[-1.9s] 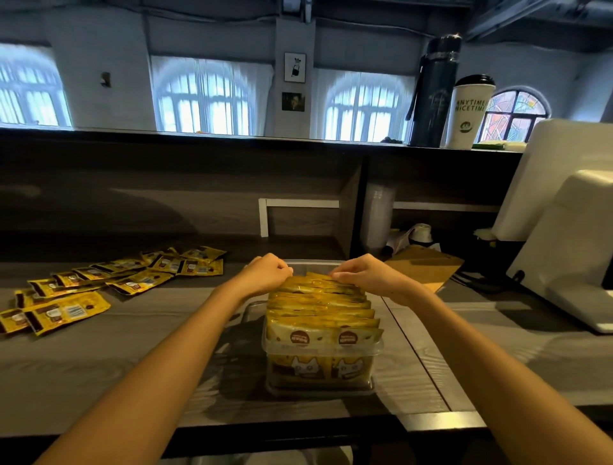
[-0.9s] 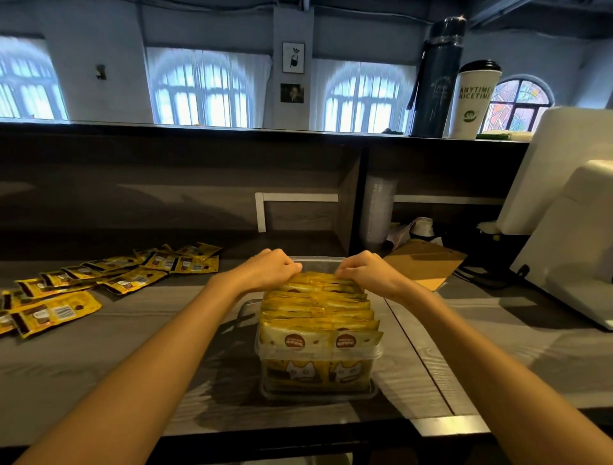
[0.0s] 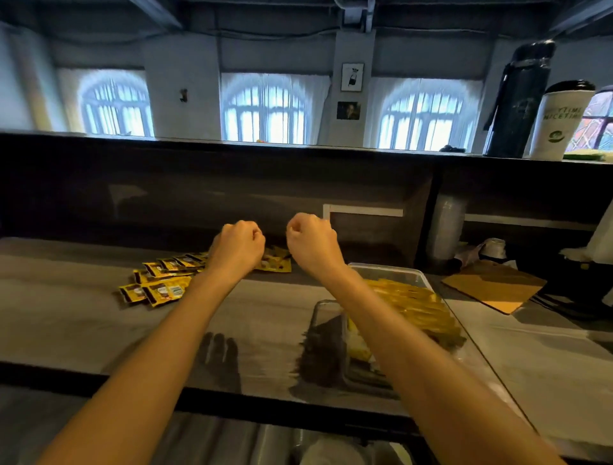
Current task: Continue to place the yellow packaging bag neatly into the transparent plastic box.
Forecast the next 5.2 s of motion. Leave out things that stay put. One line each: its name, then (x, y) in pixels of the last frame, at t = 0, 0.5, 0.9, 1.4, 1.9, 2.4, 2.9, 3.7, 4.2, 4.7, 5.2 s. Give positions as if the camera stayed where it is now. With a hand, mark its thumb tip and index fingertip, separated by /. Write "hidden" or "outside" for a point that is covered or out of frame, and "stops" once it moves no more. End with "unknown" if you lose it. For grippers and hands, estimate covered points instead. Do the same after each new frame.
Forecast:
yellow snack packet: (168, 290) (171, 289) (180, 292) (213, 307) (229, 295) (236, 265) (328, 227) (366, 278) (358, 285) (363, 281) (365, 281)
yellow snack packet: (221, 273) (221, 273) (220, 275) (255, 305) (270, 328) (291, 268) (379, 226) (401, 275) (393, 285) (395, 283) (400, 283)
left hand: (257, 227)/(261, 236) (174, 294)/(167, 276) (195, 297)/(182, 284) (211, 311)/(211, 302) (222, 285)/(227, 294) (230, 245)/(230, 249) (320, 214)/(323, 204) (359, 267)/(370, 264) (365, 278)/(367, 280) (361, 278)/(365, 278) (363, 280)/(365, 288)
right hand: (289, 224)/(284, 227) (205, 297)/(214, 278) (209, 289)/(217, 287) (257, 302)/(269, 315) (271, 335)/(273, 320) (286, 244)/(282, 252) (395, 216)/(393, 209) (410, 262)/(402, 257) (398, 283)/(391, 289) (395, 283)/(392, 291) (396, 282)/(388, 287)

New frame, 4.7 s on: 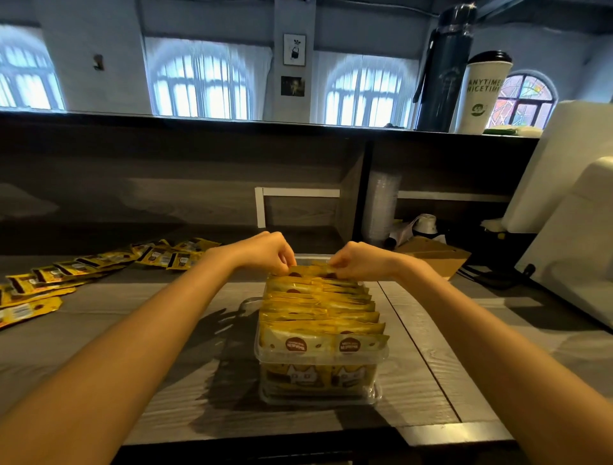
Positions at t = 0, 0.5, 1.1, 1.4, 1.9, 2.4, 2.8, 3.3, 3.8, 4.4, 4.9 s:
yellow snack packet: hidden hidden hidden hidden hidden hidden hidden hidden hidden (143, 320) (155, 300)
yellow snack packet: hidden hidden hidden hidden hidden (148, 257) (159, 256) (137, 278) (171, 319) (181, 320) (188, 278)
yellow snack packet: (23, 312) (23, 312) (23, 312) (23, 312) (23, 312) (23, 312) (9, 308) (32, 315) (51, 382) stops
yellow snack packet: hidden hidden hidden hidden hidden hidden hidden (133, 268) (170, 295) (184, 292) (184, 292)
yellow snack packet: hidden hidden hidden hidden hidden (179, 247) (194, 245) (167, 259) (212, 291) (242, 296) (242, 296)
yellow snack packet: hidden hidden hidden hidden hidden (141, 248) (141, 248) (137, 249) (172, 279) (187, 270) (187, 270)
left hand: (291, 270)/(296, 268) (293, 273)/(296, 280) (293, 269)/(290, 289) (275, 245)/(280, 248) (98, 259)/(105, 262) (72, 288)/(50, 268) (87, 272)/(64, 263) (117, 290)/(105, 274) (148, 348)/(136, 308) (160, 340)/(150, 318) (126, 315)/(156, 287)
right hand: (328, 273)/(325, 281) (329, 271)/(321, 277) (324, 266)/(323, 282) (316, 245)/(310, 248) (153, 271)/(150, 268) (139, 278)/(156, 258) (152, 258)/(175, 248) (132, 282)/(148, 268) (174, 323)/(183, 302) (195, 331)/(198, 317) (198, 256)/(195, 264)

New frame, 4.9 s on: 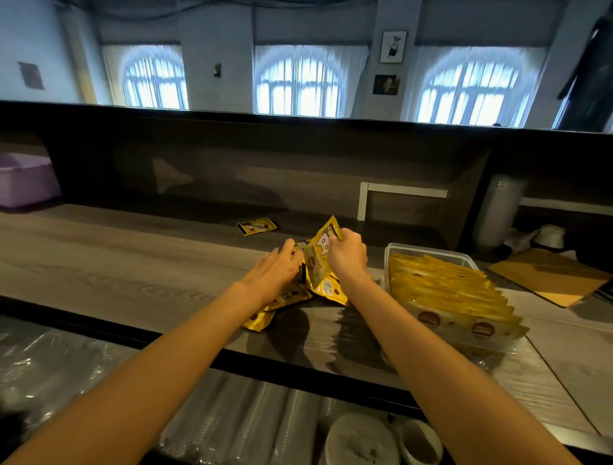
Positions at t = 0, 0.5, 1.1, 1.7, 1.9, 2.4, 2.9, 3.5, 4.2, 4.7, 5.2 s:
yellow snack packet: (295, 264) (299, 219) (379, 198) (422, 238) (420, 249) (418, 250) (408, 258) (411, 257) (414, 256) (411, 258) hidden
yellow snack packet: (324, 249) (355, 214) (446, 208) (455, 227) (452, 236) (445, 245) (438, 260) (443, 258) (449, 260) (443, 262) hidden
left hand: (276, 271)/(296, 254) (293, 209)/(287, 213) (372, 198)/(367, 192) (406, 233)/(413, 229) (410, 237)/(408, 247) (411, 240)/(418, 239) (408, 250)/(410, 249) (415, 257)/(415, 258) (408, 246)/(414, 249) (410, 249)/(416, 259) (353, 206)/(358, 209)
right hand: (334, 232)/(328, 239) (369, 206)/(375, 205) (472, 199)/(461, 202) (459, 242)/(457, 230) (457, 251)/(452, 232) (458, 251)/(445, 245) (447, 254)/(438, 265) (442, 260)/(441, 266) (456, 261)/(450, 243) (455, 257)/(449, 271) (400, 214)/(393, 192)

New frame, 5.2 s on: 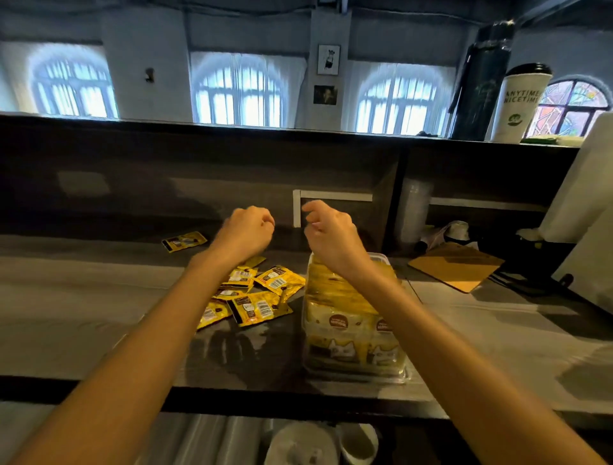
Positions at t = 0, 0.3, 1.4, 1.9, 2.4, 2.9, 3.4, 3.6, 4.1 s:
yellow snack packet: (211, 314) (201, 316) (208, 237) (337, 208) (352, 199) (337, 231) (336, 248) (337, 249) (333, 255)
yellow snack packet: (259, 308) (250, 305) (266, 212) (374, 199) (371, 207) (373, 231) (367, 247) (370, 249) (364, 256)
left hand: (266, 217)/(274, 219) (199, 306)/(202, 306) (213, 234)/(214, 236) (334, 203)/(336, 201) (344, 196)/(350, 185) (328, 238)/(333, 223) (334, 245)/(334, 251) (327, 245)/(334, 240) (332, 253)/(332, 256)
right hand: (308, 222)/(303, 201) (230, 316)/(240, 288) (273, 212)/(281, 201) (375, 204)/(376, 201) (367, 209)/(367, 206) (372, 233)/(369, 231) (371, 248)/(367, 244) (371, 250)/(369, 218) (361, 257)/(363, 263)

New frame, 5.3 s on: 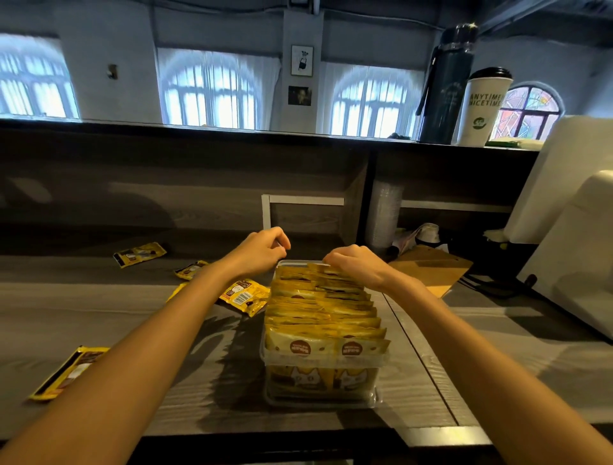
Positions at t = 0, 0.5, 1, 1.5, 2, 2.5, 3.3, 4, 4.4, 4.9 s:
yellow snack packet: (70, 373) (70, 373) (89, 363) (100, 359) (110, 292) (240, 214) (302, 251) (297, 266) stops
yellow snack packet: (174, 314) (174, 314) (179, 323) (194, 317) (187, 268) (305, 222) (335, 251) (331, 266) stops
left hand: (285, 248)/(292, 246) (145, 259)/(161, 260) (151, 357)/(121, 336) (143, 368)/(149, 340) (123, 276)/(127, 287) (230, 203)/(236, 199) (295, 247)/(314, 242) (306, 261)/(299, 277) (296, 261)/(301, 268) (289, 256)/(303, 252)
right hand: (326, 257)/(323, 268) (205, 253)/(201, 248) (184, 335)/(192, 335) (199, 327)/(210, 310) (183, 263)/(193, 262) (308, 206)/(308, 203) (344, 251)/(336, 230) (335, 261)/(328, 269) (336, 263)/(330, 265) (333, 257)/(328, 258)

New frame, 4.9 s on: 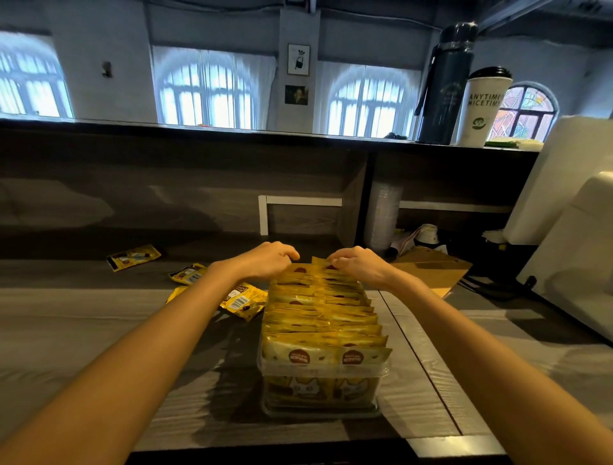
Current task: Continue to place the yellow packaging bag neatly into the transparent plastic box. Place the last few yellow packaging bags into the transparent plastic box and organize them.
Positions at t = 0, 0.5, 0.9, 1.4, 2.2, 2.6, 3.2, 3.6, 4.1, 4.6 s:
yellow snack packet: (177, 294) (177, 294) (183, 301) (142, 325) (125, 274) (227, 221) (309, 239) (301, 247) (297, 262) (295, 262)
yellow snack packet: (243, 300) (243, 300) (240, 301) (200, 320) (169, 255) (284, 209) (345, 232) (343, 242) (325, 260) (326, 263)
left hand: (286, 259)/(300, 255) (186, 247)/(200, 244) (177, 324)/(186, 297) (166, 334)/(148, 317) (132, 250)/(136, 251) (218, 208)/(218, 200) (299, 226)/(306, 222) (294, 237)/(305, 233) (295, 253)/(303, 251) (251, 234)/(268, 223)
right hand: (331, 260)/(327, 261) (222, 255)/(226, 233) (201, 327)/(225, 287) (192, 332)/(213, 310) (188, 267)/(194, 245) (291, 218)/(306, 205) (363, 225)/(360, 215) (353, 224)/(346, 215) (329, 256)/(320, 243) (307, 230)/(301, 209)

